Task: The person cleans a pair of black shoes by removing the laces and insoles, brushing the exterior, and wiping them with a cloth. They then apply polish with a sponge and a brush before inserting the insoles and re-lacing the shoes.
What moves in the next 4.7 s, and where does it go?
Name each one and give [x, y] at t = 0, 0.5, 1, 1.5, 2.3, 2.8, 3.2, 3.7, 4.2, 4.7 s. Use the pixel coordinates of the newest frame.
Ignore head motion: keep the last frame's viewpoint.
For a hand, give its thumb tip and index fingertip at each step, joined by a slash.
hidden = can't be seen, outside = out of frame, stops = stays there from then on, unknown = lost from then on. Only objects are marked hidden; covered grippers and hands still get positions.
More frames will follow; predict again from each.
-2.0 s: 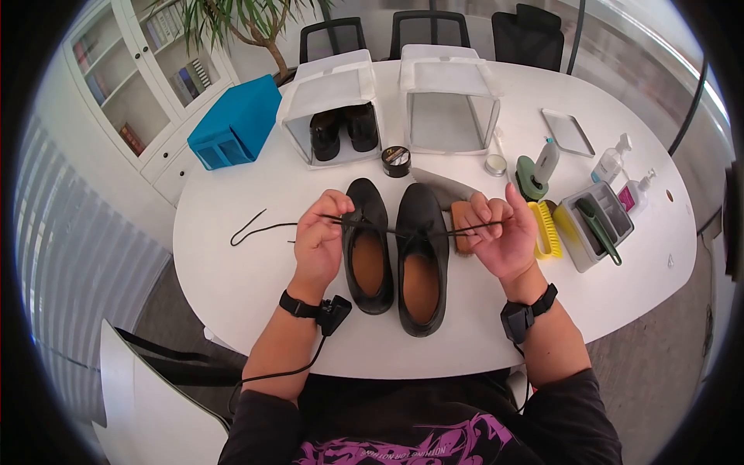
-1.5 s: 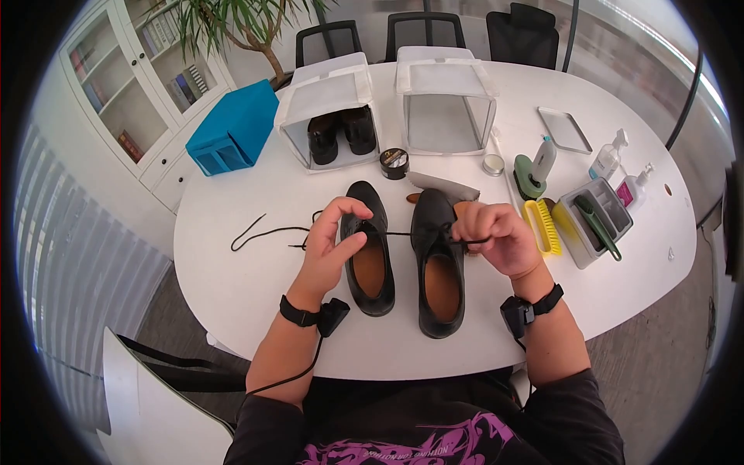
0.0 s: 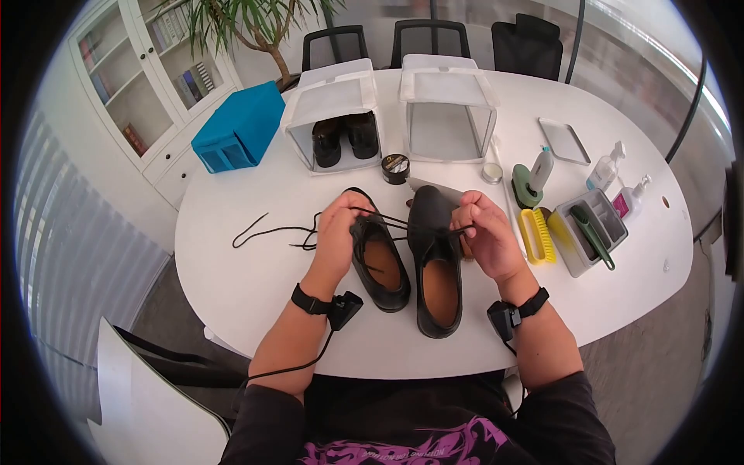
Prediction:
black leather shoe: [435, 259] [448, 264] [434, 279] [457, 263] [436, 270] [436, 270] [440, 275] [437, 278] stops
black leather shoe: [377, 251] [330, 250] stops
black shoelace: [424, 232] [415, 237] [416, 240] [440, 222] [420, 235] [447, 238] [481, 239] [468, 258] [450, 256] [440, 244]
left hand: [357, 216]/[365, 217] [323, 202]/[324, 190] [415, 261]/[417, 201] [391, 252]/[408, 214] [354, 259]/[370, 211] [415, 266]/[431, 213] [434, 268]/[443, 229] [428, 270]/[434, 239] [430, 242]/[433, 235] [427, 242]/[420, 238]
right hand: [467, 217]/[464, 201] [461, 214]/[459, 193] [440, 241]/[438, 189] [496, 198]/[494, 165] [467, 261]/[463, 230] [482, 212]/[477, 198] [546, 188]/[534, 181] [485, 251]/[488, 254] [451, 248]/[452, 241] [449, 241]/[453, 238]

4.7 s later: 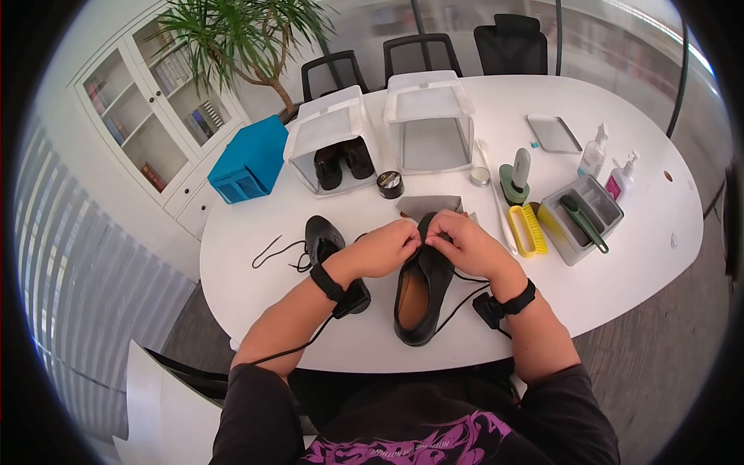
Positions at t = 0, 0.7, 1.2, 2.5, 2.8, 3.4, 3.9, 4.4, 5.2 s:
black leather shoe: [424, 280] [422, 284] [418, 280] [416, 273] [412, 274] [404, 275] stops
black shoelace: [425, 246] [419, 250] [387, 245] [409, 242] [407, 237] [460, 167] outside [227, 168] [259, 231]
left hand: [415, 246]/[410, 244] [398, 251]/[404, 250] [329, 233]/[337, 219] [410, 262]/[383, 249] [399, 261]/[387, 254] [390, 264]/[378, 267] [421, 268]/[396, 216] [316, 221]/[299, 178] [208, 215]/[215, 216]
right hand: [432, 243]/[435, 240] [430, 247]/[434, 249] [423, 256]/[435, 255] [439, 234]/[432, 244] [428, 225]/[421, 233] [638, 6]/outside outside [234, 56]/[224, 80] [316, 126]/[307, 143]

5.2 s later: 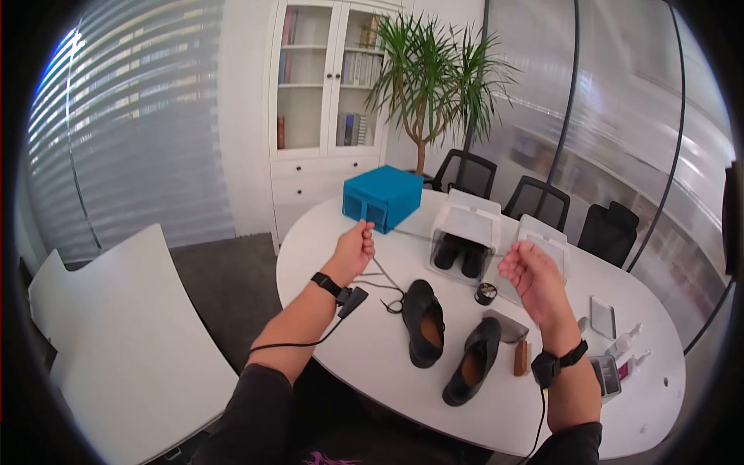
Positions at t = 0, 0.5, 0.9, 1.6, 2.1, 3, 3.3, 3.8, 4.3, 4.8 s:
black leather shoe: [423, 323] [423, 323] [423, 323] [423, 323] [425, 324] [452, 342] stops
black shoelace: [389, 262] [373, 291] [371, 285] [361, 281] stops
left hand: [361, 218]/[367, 225] [401, 278]/[395, 270] [400, 313]/[399, 310] [400, 280]/[392, 275] [444, 312]/[435, 296] [454, 339]/[468, 316] [449, 324]/[457, 308] [450, 344]/[465, 321] [447, 330]/[450, 314] [450, 330]/[454, 317]
right hand: [528, 243]/[518, 248] [516, 331]/[512, 333] [501, 344]/[498, 345] [495, 351]/[492, 351] [481, 366]/[493, 360] stops

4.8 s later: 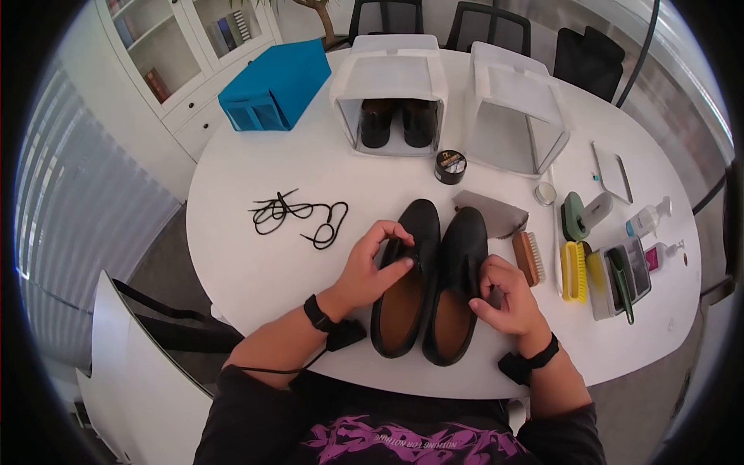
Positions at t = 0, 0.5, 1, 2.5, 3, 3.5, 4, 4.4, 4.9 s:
black leather shoe: [456, 285] [458, 285] [458, 285] [458, 285] [458, 285] [458, 290] [491, 256] [495, 239] [491, 248]
wooden shoe brush: [528, 258] [528, 258] [528, 258] [530, 257] [528, 255] [530, 274] stops
left hand: [406, 262]/[405, 238] [406, 262]/[407, 239] [405, 262]/[407, 238] [402, 260]/[406, 237] [394, 257]/[401, 238] [384, 251]/[394, 233] [384, 253]/[394, 234] [389, 255]/[396, 236] [398, 256]/[399, 236]
right hand: [471, 306]/[492, 297] [475, 289]/[492, 293] [477, 285]/[489, 291] [523, 269]/[541, 257] [524, 274]/[544, 250] [454, 321]/[463, 279] [516, 239]/[523, 230] [514, 226]/[520, 213] [513, 244]/[518, 235]

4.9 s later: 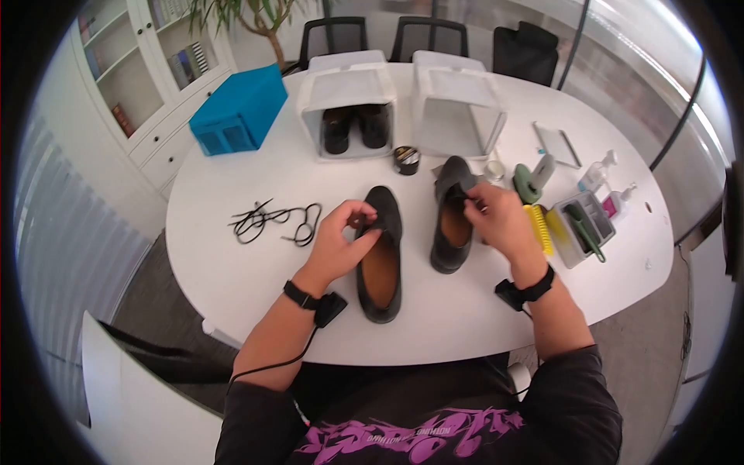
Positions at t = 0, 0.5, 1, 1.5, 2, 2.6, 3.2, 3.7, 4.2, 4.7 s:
black leather shoe: [453, 215] [453, 207] [453, 207] [453, 207] [453, 207] [453, 207] [462, 218] [465, 219] [454, 224] [447, 237]
black leather shoe: [379, 253] [379, 254] [388, 251] [392, 254] [399, 253] [401, 248] [398, 253] stops
tan insole: [379, 271] [379, 271] [393, 264] [404, 259] [412, 244] [282, 228] [271, 235] stops
left hand: [374, 233]/[372, 214] [382, 232]/[372, 216] [380, 235]/[369, 226] [388, 243]/[371, 228] [381, 256]/[370, 227] [384, 250]/[381, 217] [394, 249]/[385, 223] [394, 249]/[384, 224] [396, 249]/[385, 223] [423, 249]/[423, 204]
right hand: [471, 205]/[474, 198] [400, 277]/[395, 270] [395, 272]/[400, 258] [390, 269]/[398, 239] [400, 224]/[400, 216] [301, 247]/[302, 219] [462, 228]/[478, 228] [463, 232]/[480, 225] [461, 246]/[472, 229] [448, 260]/[473, 249]

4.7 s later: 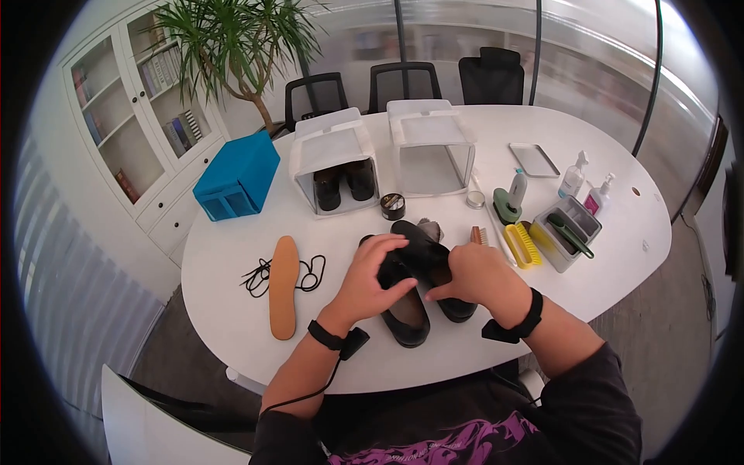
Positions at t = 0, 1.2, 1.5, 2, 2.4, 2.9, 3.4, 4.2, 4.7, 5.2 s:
tan insole: hidden [440, 268] [441, 270] [456, 270] [459, 273] [479, 278] [296, 298] stops
long white brush: [493, 221] [493, 221] [493, 221] [493, 221] [493, 221] [493, 221] [493, 221] [498, 209] [521, 193] [504, 227]
left hand: [412, 280]/[405, 243] [421, 253]/[424, 249] [420, 254]/[422, 249] [418, 257]/[416, 256] [417, 257]/[413, 260] [419, 256]/[415, 260] [424, 261]/[423, 257] [430, 268]/[425, 243] [389, 256]/[385, 252] [360, 243]/[358, 244]
right hand: [437, 287]/[459, 273] [454, 283]/[462, 264] [456, 273]/[462, 259] [453, 265]/[472, 271] [457, 257]/[477, 259] [478, 256]/[486, 266] [324, 295]/[339, 301] [505, 250]/[512, 245] [545, 236]/[549, 226] [632, 213]/[612, 220]

